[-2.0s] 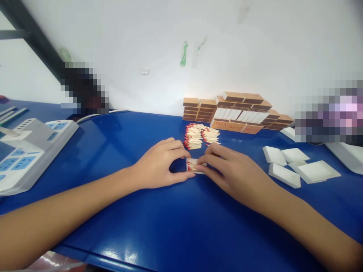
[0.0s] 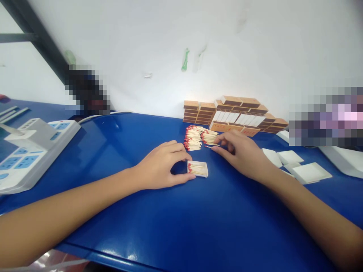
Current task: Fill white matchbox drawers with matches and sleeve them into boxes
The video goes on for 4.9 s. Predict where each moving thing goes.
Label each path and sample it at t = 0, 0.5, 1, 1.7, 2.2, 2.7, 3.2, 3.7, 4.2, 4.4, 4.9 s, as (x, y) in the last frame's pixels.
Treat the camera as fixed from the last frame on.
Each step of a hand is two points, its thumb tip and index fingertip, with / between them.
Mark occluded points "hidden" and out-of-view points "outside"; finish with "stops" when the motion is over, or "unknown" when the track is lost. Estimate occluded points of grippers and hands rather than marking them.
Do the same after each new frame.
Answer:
white matchbox drawer: (198, 169) (197, 169) (197, 169) (197, 169) (193, 167) (194, 171) (192, 172) (193, 174) (192, 175) (193, 175) (199, 176)
small bunch of red-tipped matches: (213, 141) (212, 148) (212, 151) (213, 151) (193, 169) (194, 171) (193, 172) (194, 174) (193, 176) (194, 176) hidden
left hand: (195, 177)/(193, 164) (195, 177)/(193, 164) (195, 178)/(193, 164) (195, 177)/(193, 163) (196, 177)/(192, 164) (197, 181)/(193, 167) (198, 183)/(193, 170) stops
right hand: (214, 147)/(216, 146) (214, 147)/(218, 150) (215, 149)/(220, 153) (216, 151)/(220, 155) (200, 168)/(202, 170) (199, 170)/(201, 174) (198, 175)/(196, 179) (197, 177)/(198, 183) (197, 176)/(198, 182) (197, 175)/(198, 181) (214, 145)/(211, 143)

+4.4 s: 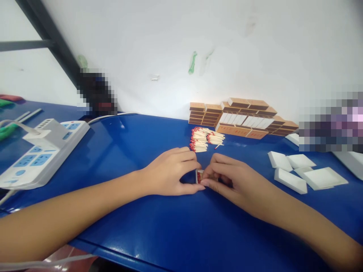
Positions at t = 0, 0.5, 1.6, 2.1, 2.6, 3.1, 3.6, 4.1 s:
white matchbox drawer: (200, 177) (207, 177) (204, 173) (204, 171) (202, 166) (201, 168) (203, 176) (203, 176)
small bunch of red-tipped matches: hidden (216, 140) (217, 153) (217, 155) (217, 154) (202, 171) (203, 176) (202, 175)
left hand: (205, 189)/(201, 174) (205, 187)/(200, 172) (203, 182)/(199, 168) (202, 181)/(199, 167) (201, 175)/(196, 163) (203, 179)/(197, 165) (205, 186)/(200, 171) (205, 187)/(200, 173)
right hand: (205, 177)/(205, 183) (221, 147)/(217, 145) (220, 150)/(224, 155) (220, 152)/(224, 158) (221, 153)/(225, 158) (207, 168)/(209, 171) (204, 172)/(204, 174) (203, 175)/(202, 178)

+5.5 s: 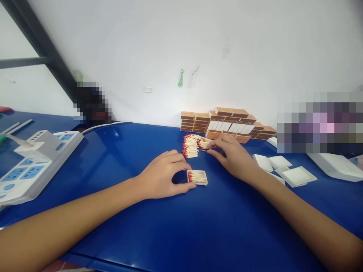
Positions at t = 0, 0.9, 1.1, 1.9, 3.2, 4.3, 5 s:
small bunch of red-tipped matches: (206, 145) (206, 152) (207, 153) (200, 164) hidden hidden hidden
right hand: (210, 150)/(209, 150) (209, 151)/(212, 153) (209, 151)/(213, 155) (204, 163)/(207, 167) (213, 157)/(211, 160) (226, 149)/(228, 154) (266, 121)/(266, 128)

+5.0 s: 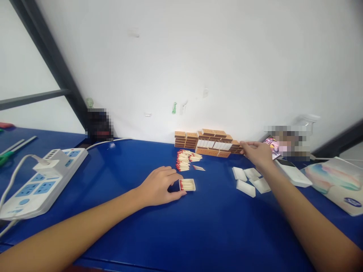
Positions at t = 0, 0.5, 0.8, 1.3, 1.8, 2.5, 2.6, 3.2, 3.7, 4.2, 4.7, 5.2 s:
white matchbox drawer: (187, 184) (187, 183) (185, 170) (184, 170) (183, 172) hidden hidden hidden hidden hidden hidden hidden
brown matchbox sleeve: (237, 143) (225, 148) (215, 153) (198, 166) (192, 170) (185, 172) (183, 169) (181, 153) (176, 140) (186, 132) (182, 133) (183, 134)
left hand: (186, 193)/(184, 183) (186, 189)/(183, 180) (184, 178)/(181, 168) (184, 178)/(181, 167) (186, 186)/(184, 166) (184, 181)/(181, 168) (182, 177)/(180, 165) (178, 159)/(176, 149) (173, 146)/(171, 137) (190, 135)/(187, 132) (182, 133)/(176, 133) (183, 137)/(178, 137)

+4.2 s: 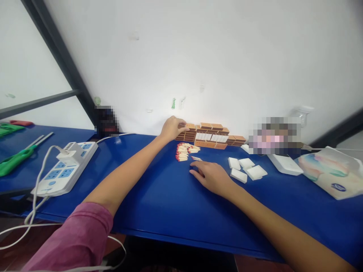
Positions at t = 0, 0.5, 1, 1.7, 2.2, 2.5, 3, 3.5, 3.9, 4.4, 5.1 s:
white matchbox drawer: (234, 163) (234, 163) (234, 163) (234, 164) (199, 166) (182, 179) (180, 180) (182, 170) stops
few red-tipped matches: (197, 159) (197, 159) (197, 159) (197, 159) (197, 159) (197, 159) (196, 160) (194, 162) (185, 173) (184, 175) hidden
left hand: (188, 128)/(186, 126) (181, 127)/(176, 127) (181, 130)/(177, 130) (179, 162)/(174, 164) (186, 176)/(182, 163) (187, 189)/(180, 178) (180, 187)/(177, 177) (184, 177)/(178, 169) (186, 182)/(181, 171) (186, 181)/(181, 171) (184, 178)/(181, 169)
right hand: (193, 170)/(191, 167) (232, 141)/(234, 145) (263, 142)/(283, 148) (235, 158)/(244, 162) (201, 170)/(204, 174) (196, 170)/(197, 173) (198, 158)/(201, 161) (198, 160)/(199, 164) (188, 171)/(190, 173) (190, 171)/(190, 175) (186, 160)/(186, 160)

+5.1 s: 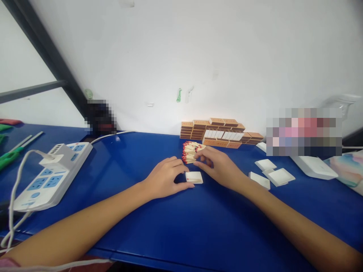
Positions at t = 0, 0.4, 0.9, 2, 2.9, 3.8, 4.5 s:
small bunch of red-tipped matches: hidden (188, 158) (188, 158) (191, 170) (190, 175) (190, 174) hidden
right hand: (194, 163)/(195, 163) (190, 160)/(193, 161) (191, 159)/(195, 162) (193, 171)/(197, 173) (194, 175)/(195, 176) (194, 174)/(197, 178) (196, 165)/(197, 168)

